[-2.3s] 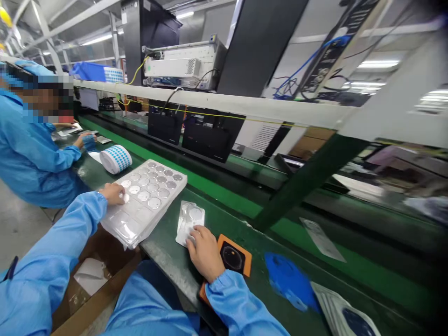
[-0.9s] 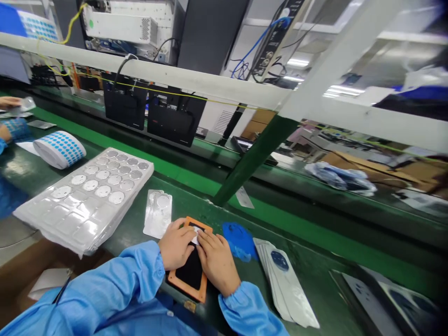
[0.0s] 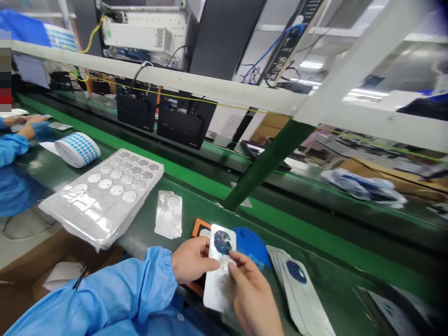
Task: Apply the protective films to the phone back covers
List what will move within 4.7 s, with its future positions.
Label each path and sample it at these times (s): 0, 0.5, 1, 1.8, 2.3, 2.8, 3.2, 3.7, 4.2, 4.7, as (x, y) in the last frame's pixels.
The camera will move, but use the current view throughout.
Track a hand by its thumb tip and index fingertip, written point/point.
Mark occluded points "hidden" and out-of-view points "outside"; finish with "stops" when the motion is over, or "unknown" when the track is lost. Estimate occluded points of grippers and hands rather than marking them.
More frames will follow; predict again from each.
silver-gray phone back cover: (220, 268) (193, 272) (195, 274) (199, 280) (204, 278) (221, 265) (208, 252) (208, 254) (207, 253) (204, 265)
round blue protective film: (223, 243) (203, 246) (205, 251) (217, 254) (259, 254) hidden hidden hidden hidden hidden
left hand: (219, 265)/(219, 251) (193, 267)/(204, 252) (193, 267)/(204, 258) (195, 272)/(206, 259) (197, 271)/(205, 252) unknown
right hand: (235, 260)/(233, 248) (205, 256)/(200, 252) (207, 260)/(202, 259) (234, 255)/(231, 257) (249, 260)/(247, 247) (225, 270)/(218, 247) (219, 261)/(206, 242) (221, 266)/(204, 245) (219, 263)/(201, 247) (201, 212)/(197, 206)

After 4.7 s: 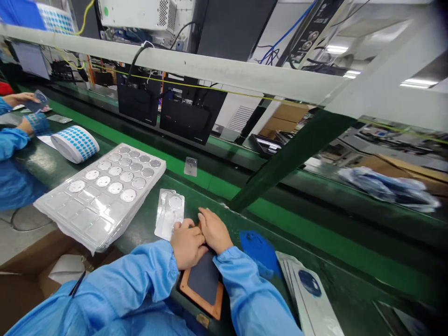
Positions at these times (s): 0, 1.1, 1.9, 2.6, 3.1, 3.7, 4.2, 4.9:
white round camera insert: hidden (205, 220) (176, 202) stops
white round camera insert: (77, 186) (77, 186) (76, 185) (70, 185) (183, 230) (209, 241) stops
silver-gray phone back cover: (206, 273) (204, 242) (172, 219) stops
silver-gray phone back cover: (318, 307) (318, 307) (318, 307) (318, 307) (318, 307) (318, 307) (318, 307) (344, 323)
round blue protective film: (310, 283) (310, 283) (310, 283) (310, 283) (310, 283) (310, 283) (310, 283) (327, 268)
left hand: (208, 248)/(206, 246) (202, 250)/(206, 242) (76, 191)/(74, 183) (77, 178)/(74, 176) (183, 231)/(183, 222) (187, 239)/(191, 241) (205, 248)/(214, 245) (214, 254)/(214, 249)
right hand: (205, 213)/(201, 206) (189, 272)/(195, 244) (166, 230)/(170, 221) (168, 227)/(170, 220) (197, 237)/(188, 218) (212, 257)/(206, 249) (213, 257)/(206, 249) (315, 284)/(310, 275)

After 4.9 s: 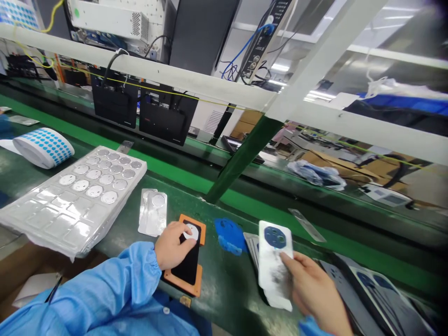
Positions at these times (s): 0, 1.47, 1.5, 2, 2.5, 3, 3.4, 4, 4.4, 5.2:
silver-gray phone back cover: (275, 264) (181, 273) (181, 273) (183, 272) (209, 274) (191, 250) (188, 249) (189, 246) (186, 252) (184, 257)
round blue protective film: (275, 237) (194, 245) (194, 245) (228, 239) hidden hidden hidden hidden hidden hidden
left hand: (193, 241)/(193, 236) (182, 263)/(189, 251) (182, 263)/(189, 251) (179, 262)/(185, 244) (209, 274)/(213, 253) (167, 240)/(174, 235) (168, 240)/(174, 236) (171, 236)/(177, 232) (188, 231)/(190, 222) (184, 246)/(178, 239)
right hand: (267, 250)/(265, 245) (196, 261)/(192, 268) (197, 259)/(194, 266) (238, 237)/(234, 236) (204, 278)/(207, 256) (202, 253)/(189, 237) (202, 255)/(186, 240) (202, 254)/(185, 240) (195, 271)/(186, 242) (173, 215)/(175, 204)

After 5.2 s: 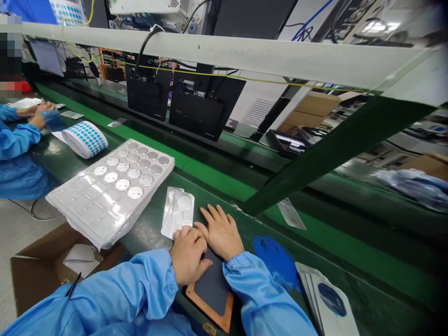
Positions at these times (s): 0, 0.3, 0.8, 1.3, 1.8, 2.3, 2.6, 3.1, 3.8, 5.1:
white round camera insert: (135, 192) (135, 192) (135, 192) (135, 192) (135, 192) (134, 192) (187, 220) (219, 247) stops
silver-gray phone back cover: (211, 284) (211, 284) (220, 273) (178, 220) (180, 217) stops
silver-gray phone back cover: (339, 317) (339, 317) (339, 317) (339, 317) (339, 317) (339, 317) (339, 317) (339, 317) outside (210, 323)
round blue protective film: (333, 301) (333, 301) (333, 301) (333, 301) (333, 301) (333, 301) (333, 301) (333, 301) (336, 303) (224, 271)
left hand: (212, 263)/(205, 253) (209, 273)/(207, 258) (214, 274)/(216, 270) (132, 205)/(135, 198) (133, 191)/(132, 182) (137, 190)/(135, 186) (186, 224)/(183, 216) (199, 249)/(201, 248) (214, 259)/(223, 255) (211, 290)/(221, 274)
right hand: (200, 221)/(203, 208) (214, 221)/(216, 212) (207, 299)/(215, 269) (172, 237)/(171, 222) (175, 233)/(177, 223) (178, 230)/(178, 223) (195, 232)/(188, 210) (222, 264)/(215, 254) (328, 302)/(358, 309) (224, 288)/(223, 278)

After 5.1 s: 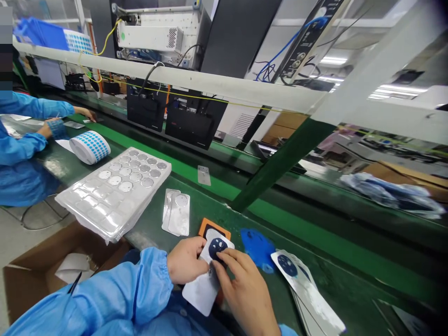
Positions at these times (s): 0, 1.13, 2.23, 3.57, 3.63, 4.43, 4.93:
silver-gray phone back cover: (208, 273) (213, 276) (230, 281) (216, 252) (216, 252) (210, 264) (210, 259)
left hand: (208, 267)/(216, 254) (214, 271)/(224, 255) (225, 276)/(231, 259) (194, 241)/(201, 236) (195, 239)/(202, 234) (212, 246)/(205, 233) (209, 252)/(205, 240)
right hand: (218, 262)/(217, 255) (224, 273)/(217, 267) (218, 311)/(232, 267) (225, 257)/(209, 243) (224, 256)/(209, 243) (205, 211)/(204, 206) (220, 230)/(223, 225)

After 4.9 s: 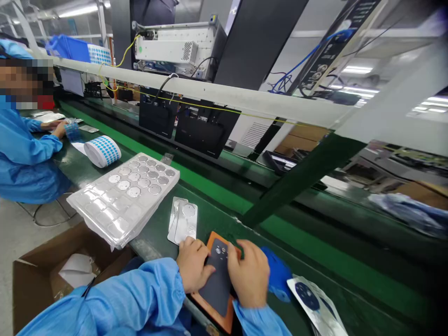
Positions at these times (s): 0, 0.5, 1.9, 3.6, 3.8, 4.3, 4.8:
white round camera insert: hidden (212, 227) (192, 213) stops
white round camera insert: (134, 191) (134, 191) (225, 242) (223, 254) stops
silver-gray phone back cover: (216, 276) (208, 243) (188, 226) stops
silver-gray phone back cover: (319, 312) (319, 312) (319, 312) outside (331, 326) (220, 295) (219, 298)
left hand: (215, 268)/(211, 254) (210, 241)/(213, 248) (206, 236)/(207, 231) (218, 253)/(221, 254) (236, 273)/(235, 265) (223, 286)/(230, 272) (221, 288)/(229, 281)
right hand: (228, 245)/(231, 240) (195, 267)/(203, 242) (236, 250)/(227, 239) (374, 318)/(376, 334) unknown

